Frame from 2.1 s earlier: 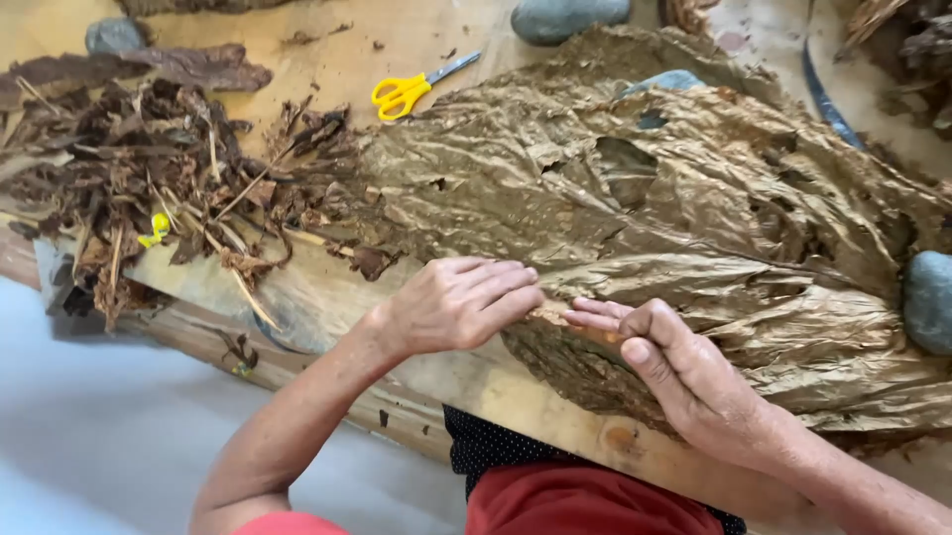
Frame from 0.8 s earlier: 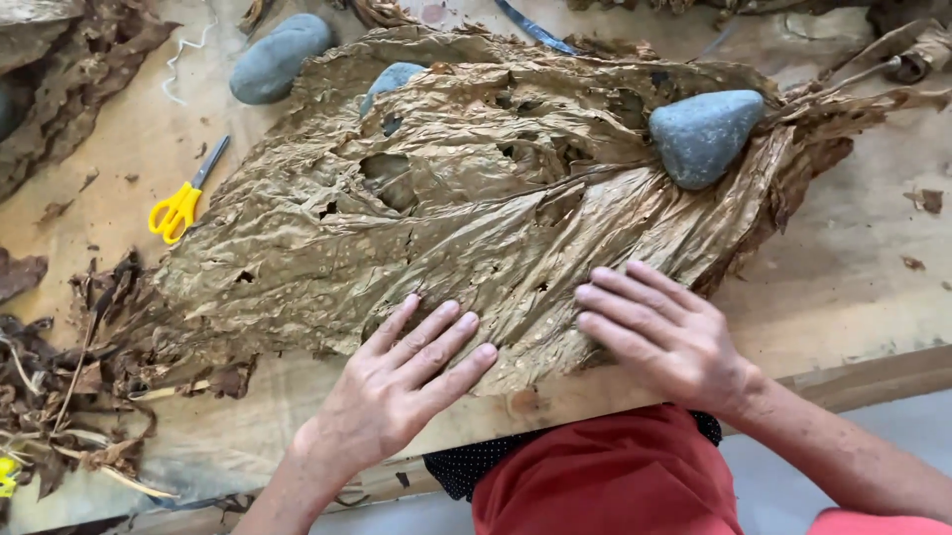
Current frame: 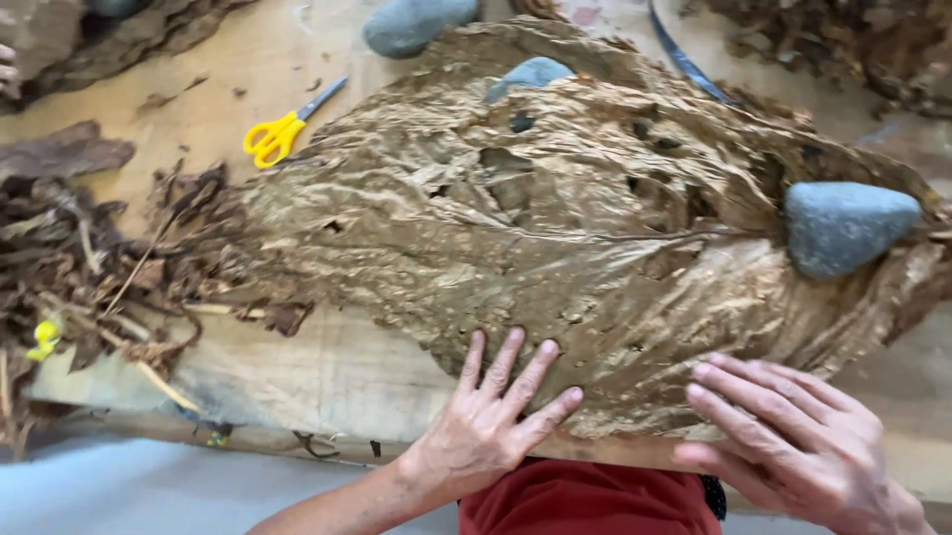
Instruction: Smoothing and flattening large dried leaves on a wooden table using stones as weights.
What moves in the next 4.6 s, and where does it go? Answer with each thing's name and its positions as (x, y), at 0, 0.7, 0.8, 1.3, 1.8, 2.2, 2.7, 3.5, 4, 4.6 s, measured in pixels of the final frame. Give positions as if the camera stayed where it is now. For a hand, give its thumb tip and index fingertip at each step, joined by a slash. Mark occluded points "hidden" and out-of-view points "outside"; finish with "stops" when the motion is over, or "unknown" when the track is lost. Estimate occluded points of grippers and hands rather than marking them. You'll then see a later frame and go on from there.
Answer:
large dried tobacco leaf: (573, 238) (551, 234) (553, 231) (559, 234) (589, 243) (593, 234) (599, 236) (584, 237) (575, 238) (566, 243)
left hand: (537, 414)/(583, 392) (498, 321)/(413, 205) (480, 316)/(397, 201) (353, 215)/(305, 153) (611, 84)/(601, 59) (653, 58)/(636, 62) (647, 50)/(632, 32) (551, 103)/(520, 78) (515, 56)/(465, 79) (497, 73)/(474, 82)
right hand: (674, 455)/(691, 392) (536, 394)/(497, 302) (534, 392)/(494, 301) (535, 393)/(497, 310) (542, 405)/(509, 319) (544, 397)/(514, 313) (544, 399)/(512, 314) (539, 400)/(510, 314) (538, 399)/(506, 315) (534, 399)/(501, 318)

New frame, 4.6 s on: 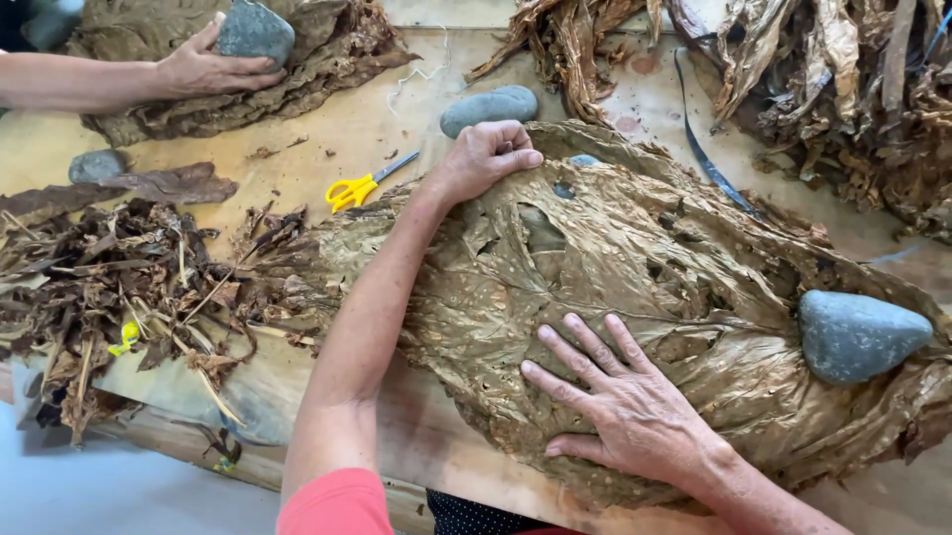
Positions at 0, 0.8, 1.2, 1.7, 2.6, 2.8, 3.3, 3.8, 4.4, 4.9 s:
round flat grey stone: (580, 163) (580, 163) (580, 163) (580, 163) (580, 163) (580, 163) (586, 177) (581, 148) (609, 217) (585, 161)
left hand: (542, 159)/(522, 164) (502, 168)/(483, 174) (491, 165)/(465, 167) (439, 216)/(418, 208) (547, 156)/(530, 152) (584, 178)/(576, 164) (587, 193)/(566, 173) (578, 166)/(582, 118) (626, 218)/(616, 218) (595, 163)/(597, 150)

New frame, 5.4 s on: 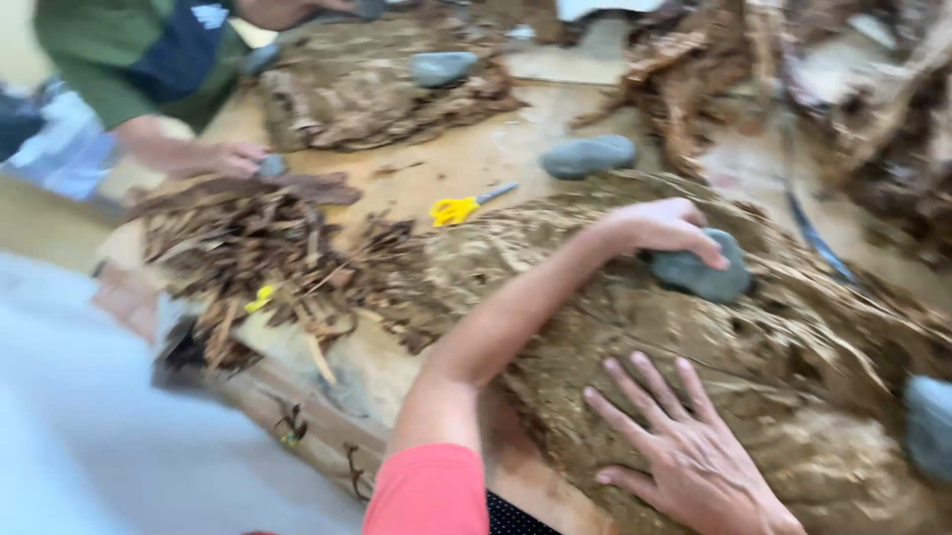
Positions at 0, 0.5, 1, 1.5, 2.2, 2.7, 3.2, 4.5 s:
round flat grey stone: (702, 265) (695, 230) (703, 220) (689, 236) (660, 312) stops
left hand: (725, 263)/(697, 259) (711, 235)/(713, 222) (718, 225)/(713, 212) (704, 236)/(731, 212) (707, 298)/(702, 281) (730, 248)/(723, 231) (733, 224)/(711, 208) (725, 203)/(694, 197)
right hand: (596, 478)/(588, 394) (593, 477)/(587, 391) (597, 472)/(592, 388) (594, 468)/(590, 388) (769, 267)/(773, 248) (742, 251)/(774, 252) (755, 238)/(781, 252) (801, 228)/(820, 250)

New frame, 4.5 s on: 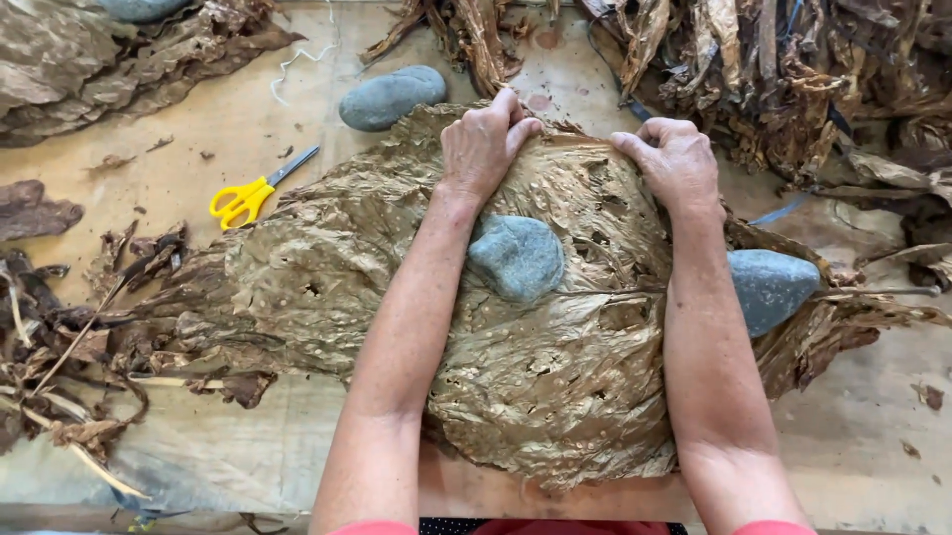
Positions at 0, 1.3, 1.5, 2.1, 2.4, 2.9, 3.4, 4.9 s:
large dried tobacco leaf: (528, 297) (523, 297) (524, 300) (524, 303) (528, 302) (522, 295) (513, 316) (512, 325)
left hand: (545, 123)/(514, 122) (519, 94)/(487, 91) (515, 80)/(486, 113) (501, 63)/(489, 73) (457, 41)/(439, 58) (485, 64)/(475, 74) (468, 306)/(479, 245) (440, 400)/(462, 365)
right hand: (613, 136)/(630, 154) (575, 142)/(579, 132) (583, 123)/(583, 117) (541, 117)/(550, 117) (551, 102)/(562, 107) (562, 74)/(574, 72) (546, 213)/(523, 179) (503, 491)/(448, 444)

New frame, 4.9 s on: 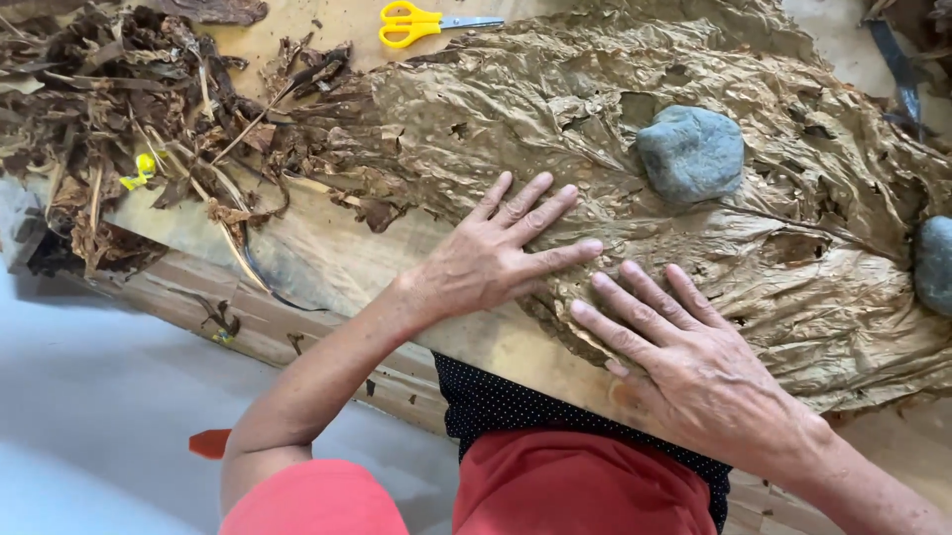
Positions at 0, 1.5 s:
large dried tobacco leaf: (684, 208) (707, 205)
left hand: (553, 283)/(598, 246) (441, 215)/(489, 181)
right hand: (611, 372)/(575, 307) (773, 409)/(737, 361)

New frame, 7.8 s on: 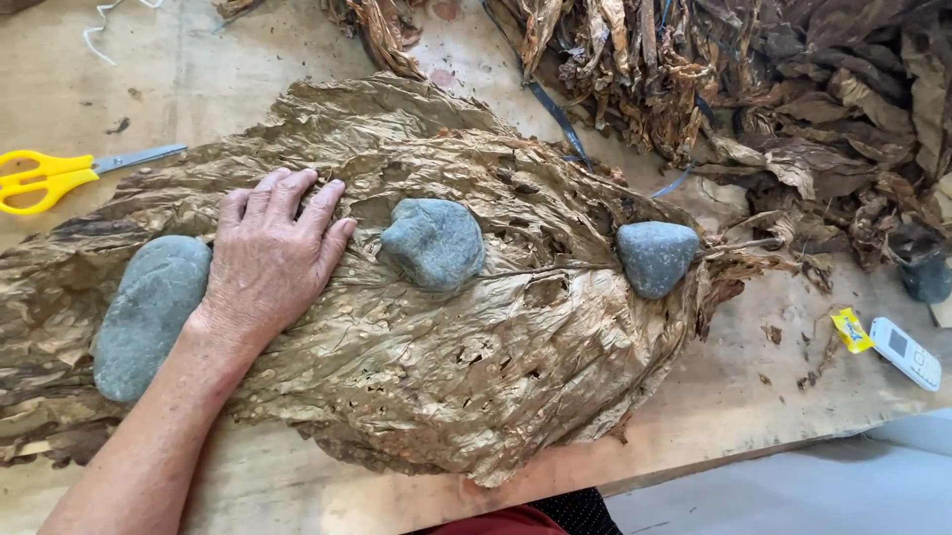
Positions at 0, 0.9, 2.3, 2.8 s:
large dried tobacco leaf: (431, 290) (431, 290) (454, 293) (479, 290)
left hand: (352, 221)/(339, 185) (340, 224)/(337, 187) (557, 151)/(521, 138) (531, 289)/(525, 216)

